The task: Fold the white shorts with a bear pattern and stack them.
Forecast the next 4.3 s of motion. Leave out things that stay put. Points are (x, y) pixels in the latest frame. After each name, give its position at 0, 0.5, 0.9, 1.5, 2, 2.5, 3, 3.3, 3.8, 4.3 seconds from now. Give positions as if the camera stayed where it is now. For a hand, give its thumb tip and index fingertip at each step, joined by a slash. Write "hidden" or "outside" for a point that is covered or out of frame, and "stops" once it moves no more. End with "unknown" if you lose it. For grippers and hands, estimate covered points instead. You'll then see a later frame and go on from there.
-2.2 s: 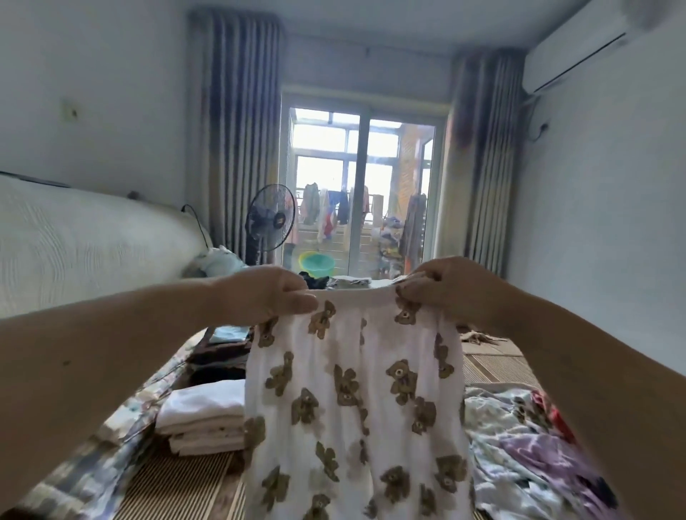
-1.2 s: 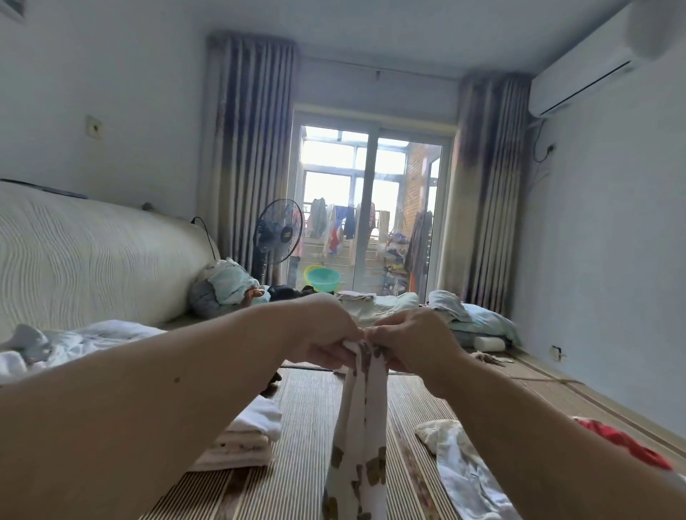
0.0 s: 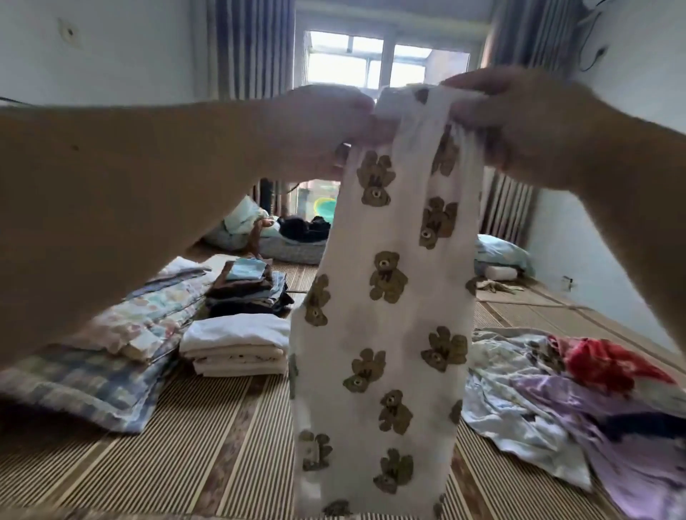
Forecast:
white bear-pattern shorts: (386, 316) (378, 336) (381, 261) (376, 416) (379, 425) (372, 419) (371, 430) (362, 436) (360, 443) (368, 437)
right hand: (451, 107)/(434, 98) (409, 222)/(405, 218) (413, 200)/(406, 198) (398, 488)/(390, 476) (405, 408)/(405, 392) (393, 494)/(380, 447) (412, 460)/(424, 475) (395, 402)/(387, 421) (369, 439)/(389, 415) (386, 433)/(398, 428)

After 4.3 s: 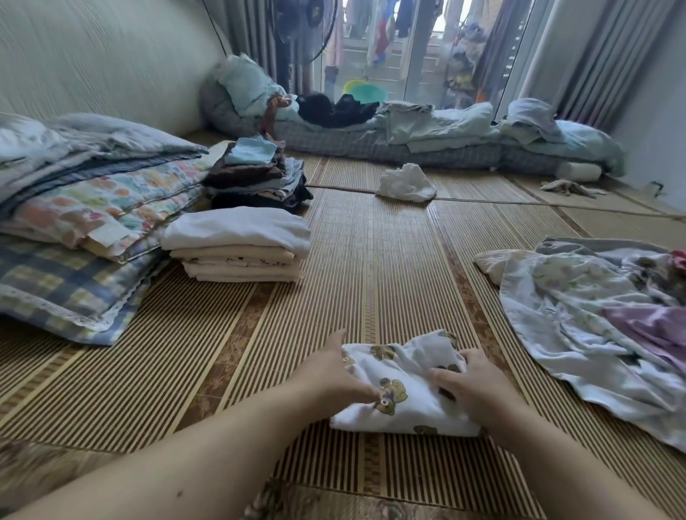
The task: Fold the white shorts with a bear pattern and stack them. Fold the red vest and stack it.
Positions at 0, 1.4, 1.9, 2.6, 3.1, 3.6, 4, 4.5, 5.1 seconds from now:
white bear-pattern shorts: (405, 388) (240, 221) (233, 221) stops
red patterned vest: (679, 261) (679, 261) (679, 261) (679, 261) (679, 261) outside (529, 342) (416, 333) (420, 368)
left hand: (382, 395)/(346, 324) (208, 232)/(220, 204) (385, 321)/(410, 257) (670, 410)/(666, 352) outside outside (557, 295)/(563, 277) (321, 161)/(301, 174) (483, 404)/(442, 377)
right hand: (426, 370)/(440, 362) (246, 222)/(272, 206) (409, 333)/(425, 269) outside outside outside (655, 371)/(667, 381) (596, 292)/(598, 334) (530, 249)/(509, 258)

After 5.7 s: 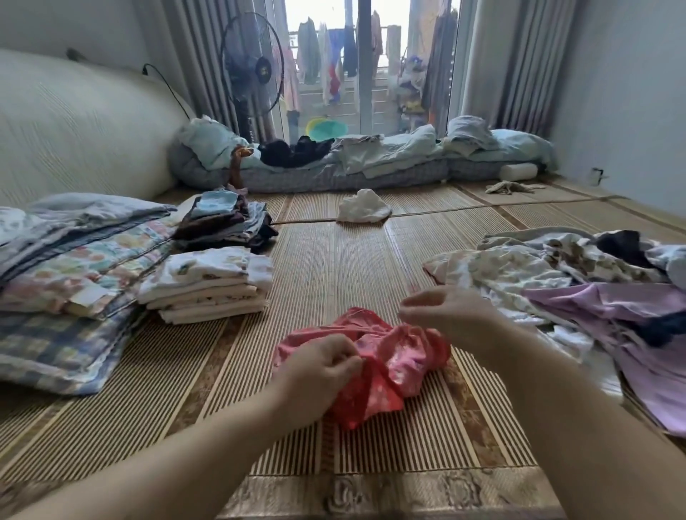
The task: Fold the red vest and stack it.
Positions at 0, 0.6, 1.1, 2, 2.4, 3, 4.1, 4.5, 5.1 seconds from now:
red patterned vest: (370, 359) (362, 354) (372, 390) (396, 356) (362, 315) (342, 267) (336, 293) (334, 289) (345, 337)
left hand: (361, 359)/(365, 369) (342, 281)/(331, 288) (387, 304)/(388, 311) (392, 410)/(373, 395) (244, 254)/(248, 275) (192, 109)/(196, 121) (168, 174)/(118, 149) (113, 122)/(148, 126) (279, 248)/(267, 250)
right hand: (393, 315)/(393, 307) (419, 280)/(421, 290) (391, 327)/(386, 322) (426, 262)/(425, 269) (467, 221)/(453, 231) (428, 13)/(420, 6) (465, 60)/(458, 71) outside/(489, 14) (400, 218)/(405, 224)

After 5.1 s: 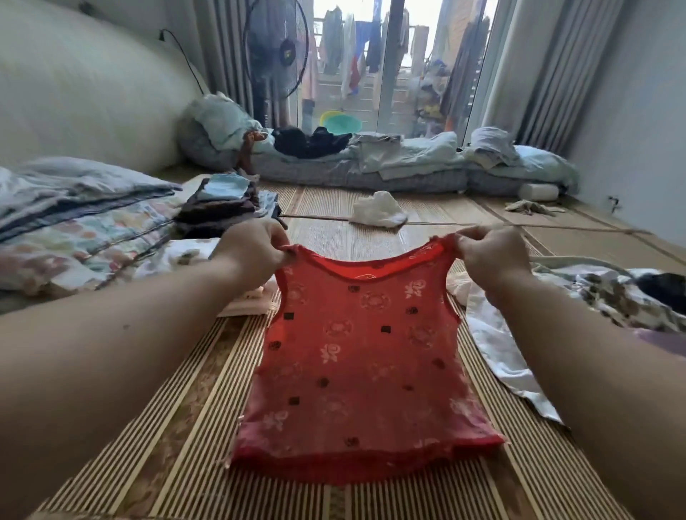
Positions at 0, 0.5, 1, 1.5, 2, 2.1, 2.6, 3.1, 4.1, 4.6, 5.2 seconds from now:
red patterned vest: (362, 359) (362, 402) (356, 396) (357, 404) (370, 415) (368, 413) (363, 436) (369, 403) (320, 353) (207, 237) (216, 245)
left hand: (301, 251)/(287, 252) (291, 443)/(300, 429) (310, 444)/(306, 392) outside/(387, 486) (268, 457)/(318, 432) (278, 453)/(308, 441) (308, 389)/(320, 367) (337, 369)/(315, 341) (287, 341)/(298, 279) (177, 233)/(172, 196) (220, 255)/(206, 225)
right hand: (443, 234)/(448, 240) (476, 428)/(456, 418) (367, 400)/(394, 387) (395, 382)/(376, 366) outside/(333, 478) (355, 509)/(340, 480) (423, 403)/(402, 412) (391, 372)/(416, 389) (374, 368)/(366, 321) (249, 234)/(239, 206) (224, 247)/(238, 217)

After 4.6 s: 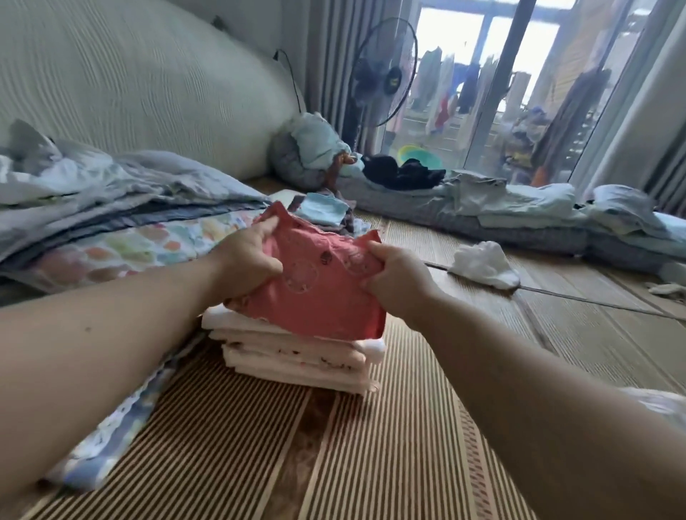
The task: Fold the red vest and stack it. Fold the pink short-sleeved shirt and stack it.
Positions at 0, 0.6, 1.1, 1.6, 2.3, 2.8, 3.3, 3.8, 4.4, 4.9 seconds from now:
red patterned vest: (316, 281) (325, 295) (306, 298) stops
left hand: (278, 268)/(277, 215) (322, 305)/(307, 259) outside outside outside outside outside outside unknown
right hand: (366, 284)/(357, 243) (331, 296)/(350, 256) outside outside outside unknown

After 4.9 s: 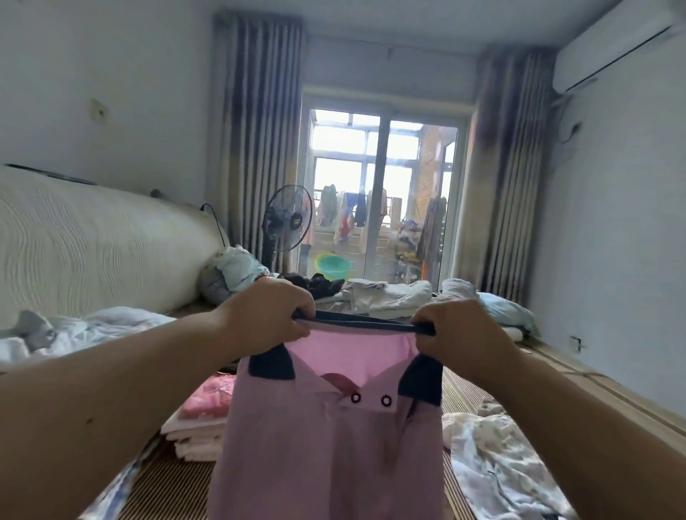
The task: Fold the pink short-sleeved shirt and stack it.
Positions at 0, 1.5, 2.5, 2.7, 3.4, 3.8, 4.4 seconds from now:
pink short-sleeved shirt with navy collar: (338, 440) (375, 488) (373, 465) (375, 472) (388, 518) outside outside
left hand: (312, 325)/(316, 321) (343, 369)/(341, 369) (331, 312)/(327, 319) (334, 318)/(319, 321) (268, 336)/(261, 350) (279, 399)/(272, 407) (283, 482)/(278, 459)
right hand: (419, 329)/(407, 329) (433, 351)/(422, 326) (458, 309)/(456, 317) (456, 304)/(461, 317) (466, 358)/(479, 372) (385, 410)/(408, 422) (413, 475)/(441, 483)

